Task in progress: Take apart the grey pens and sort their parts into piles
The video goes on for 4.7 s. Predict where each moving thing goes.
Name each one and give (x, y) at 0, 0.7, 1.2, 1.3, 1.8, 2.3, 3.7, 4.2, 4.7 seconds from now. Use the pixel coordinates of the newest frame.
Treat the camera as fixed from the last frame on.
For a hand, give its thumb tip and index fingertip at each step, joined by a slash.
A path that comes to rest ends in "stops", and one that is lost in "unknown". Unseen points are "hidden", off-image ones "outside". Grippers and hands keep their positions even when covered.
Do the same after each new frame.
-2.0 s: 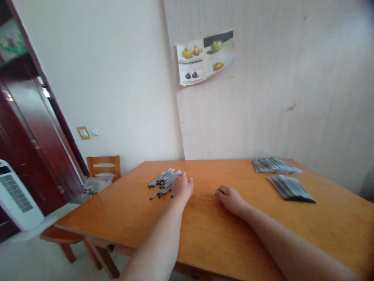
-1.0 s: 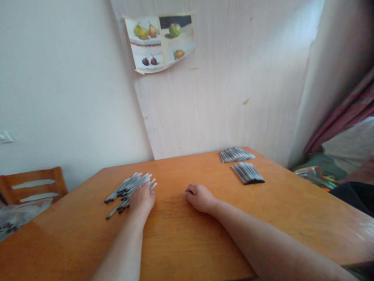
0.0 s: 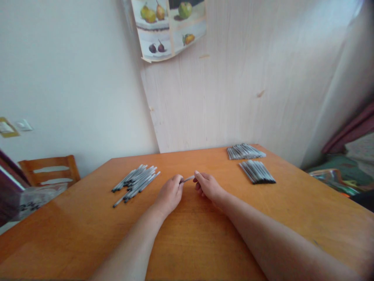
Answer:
grey translucent pen barrel: (187, 180) (189, 181) (189, 183) (188, 183) (178, 188) (175, 190) (175, 180) stops
clear pen cap: (195, 177) (197, 177) (197, 178) (196, 179) (213, 168) (209, 176) (209, 176) (209, 176) (205, 180)
black pen end plug: hidden hidden hidden hidden hidden (168, 205) (183, 192) stops
small dark prying tool: hidden hidden hidden hidden hidden hidden (190, 193) (196, 185) hidden
left hand: (182, 184)/(183, 185) (187, 184)/(189, 185) (190, 185)/(188, 192) (190, 185)/(188, 193) (182, 182)/(184, 185) (180, 181)/(182, 184) (173, 176)/(173, 175) (179, 179)/(179, 177) (177, 178)/(177, 178)
right hand: (196, 172)/(194, 182) (195, 174)/(198, 184) (195, 175)/(197, 184) (194, 176)/(197, 185) (213, 167)/(213, 170) (211, 175)/(214, 177) (186, 196)/(190, 203) (192, 185)/(194, 191) (207, 181)/(205, 181)

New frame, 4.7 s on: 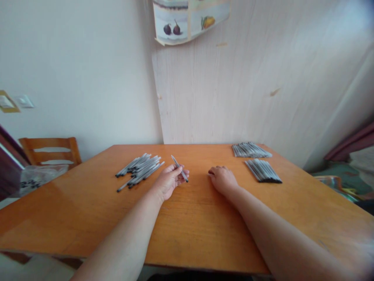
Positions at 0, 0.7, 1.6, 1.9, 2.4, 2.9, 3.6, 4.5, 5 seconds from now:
clear pen cap: (210, 173) (191, 198) stops
black pen end plug: (187, 181) (187, 180) (193, 178) (193, 177) (193, 176) (194, 176) (192, 177) stops
right hand: (212, 174)/(209, 175) (195, 198)/(193, 198) (195, 180)/(196, 187) (196, 180)/(196, 186) (197, 181)/(197, 184) (198, 180)/(198, 184) (197, 181)/(197, 184) stops

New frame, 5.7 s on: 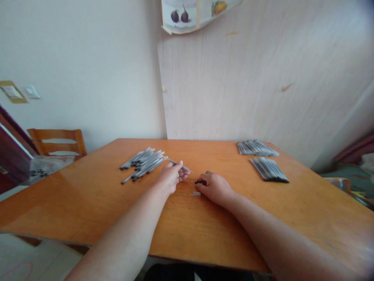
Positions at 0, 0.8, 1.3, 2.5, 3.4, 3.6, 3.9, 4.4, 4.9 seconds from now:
grey translucent pen barrel: (179, 165) (179, 164) (182, 162) (177, 161) (188, 162) (187, 162) (182, 161) (193, 160) (188, 160)
small dark prying tool: (202, 182) (203, 178) (205, 173) hidden (204, 175) (204, 174) (208, 172) (214, 168) (214, 167)
left hand: (184, 161)/(183, 166) (186, 162)/(185, 167) (190, 162)/(188, 166) (186, 160)/(182, 166) (196, 165)/(195, 165) (194, 165)/(193, 164) (188, 168)/(186, 166) (193, 172)/(193, 169) (186, 169)/(185, 167)
right hand: (199, 184)/(199, 186) (201, 180)/(199, 182) (202, 176)/(201, 178) (213, 171)/(216, 175) (198, 174)/(200, 178) (198, 175)/(199, 177) (204, 172)/(204, 175) (209, 168)/(209, 172) (211, 167)/(210, 171)

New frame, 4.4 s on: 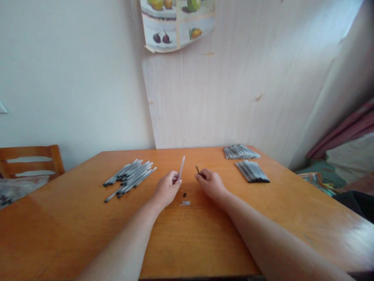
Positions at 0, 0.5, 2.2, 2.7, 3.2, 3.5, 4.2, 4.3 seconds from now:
left hand: (182, 181)/(182, 179) (175, 180)/(174, 177) (167, 172)/(166, 175) (148, 168)/(148, 169) (141, 179)/(140, 177) (139, 181)/(140, 178) (142, 178)/(142, 177) (147, 176)/(146, 174)
right hand: (198, 176)/(198, 180) (199, 175)/(199, 179) (209, 171)/(209, 174) stops

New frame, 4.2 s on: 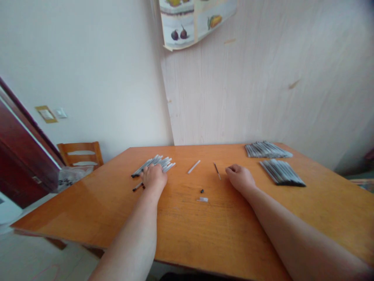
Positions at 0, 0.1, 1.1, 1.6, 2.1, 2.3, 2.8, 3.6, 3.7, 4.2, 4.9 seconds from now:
clear pen cap: (203, 200) (203, 200) (203, 200) (203, 200) (203, 200) (203, 200) (203, 200) (203, 200) (203, 200) (203, 200) (205, 208)
grey translucent pen: hidden (160, 173) (205, 171) (206, 169) (206, 171) (206, 171) (191, 170) (189, 169) (189, 168) (186, 167) (181, 166)
clear pen cap: hidden hidden (216, 171) (217, 169) (216, 169) (216, 169) (229, 156) (211, 195) (211, 198) (210, 199) (212, 205)
left hand: (163, 171)/(162, 170) (167, 170)/(166, 168) (201, 175)/(204, 172) (202, 174)/(205, 171) (202, 174)/(206, 173) (203, 176)/(205, 178) (194, 171)/(194, 178) (192, 169)/(193, 173) (191, 168)/(193, 171) (189, 165)/(191, 166) (183, 164)/(186, 162)
right hand: (227, 169)/(227, 173) (227, 169)/(226, 173) (215, 165)/(214, 177) (216, 164)/(216, 174) (215, 165)/(215, 175) (215, 166)/(215, 176) (231, 156)/(230, 162) (215, 197)/(214, 196) (217, 199)/(215, 199) (210, 201)/(208, 196) (211, 202)/(209, 200)

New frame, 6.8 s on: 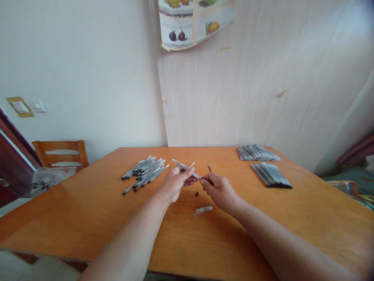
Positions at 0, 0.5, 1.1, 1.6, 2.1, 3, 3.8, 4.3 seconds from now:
grey translucent pen: (186, 169) (186, 170) (186, 170) (187, 171) (187, 170) (188, 170) (179, 168) (179, 168)
black pen end plug: (200, 180) (199, 180) (199, 181) (200, 181) (201, 180) (201, 180) (201, 193) (200, 194)
small dark prying tool: (207, 181) (206, 182) (206, 182) (208, 182) (208, 181) (208, 182) (206, 191) (207, 188)
left hand: (193, 169)/(191, 171) (194, 170)/(193, 175) (194, 170)/(193, 174) (194, 170)/(193, 175) (195, 173)/(195, 173) (195, 172)/(195, 174) (185, 166)/(185, 171) (186, 167)/(186, 171)
right hand: (202, 182)/(202, 186) (202, 183)/(203, 188) (202, 184)/(203, 186) (203, 184)/(204, 185) (203, 184)/(204, 184) (203, 184)/(203, 185) (204, 196)/(203, 194) (204, 192)/(203, 192)

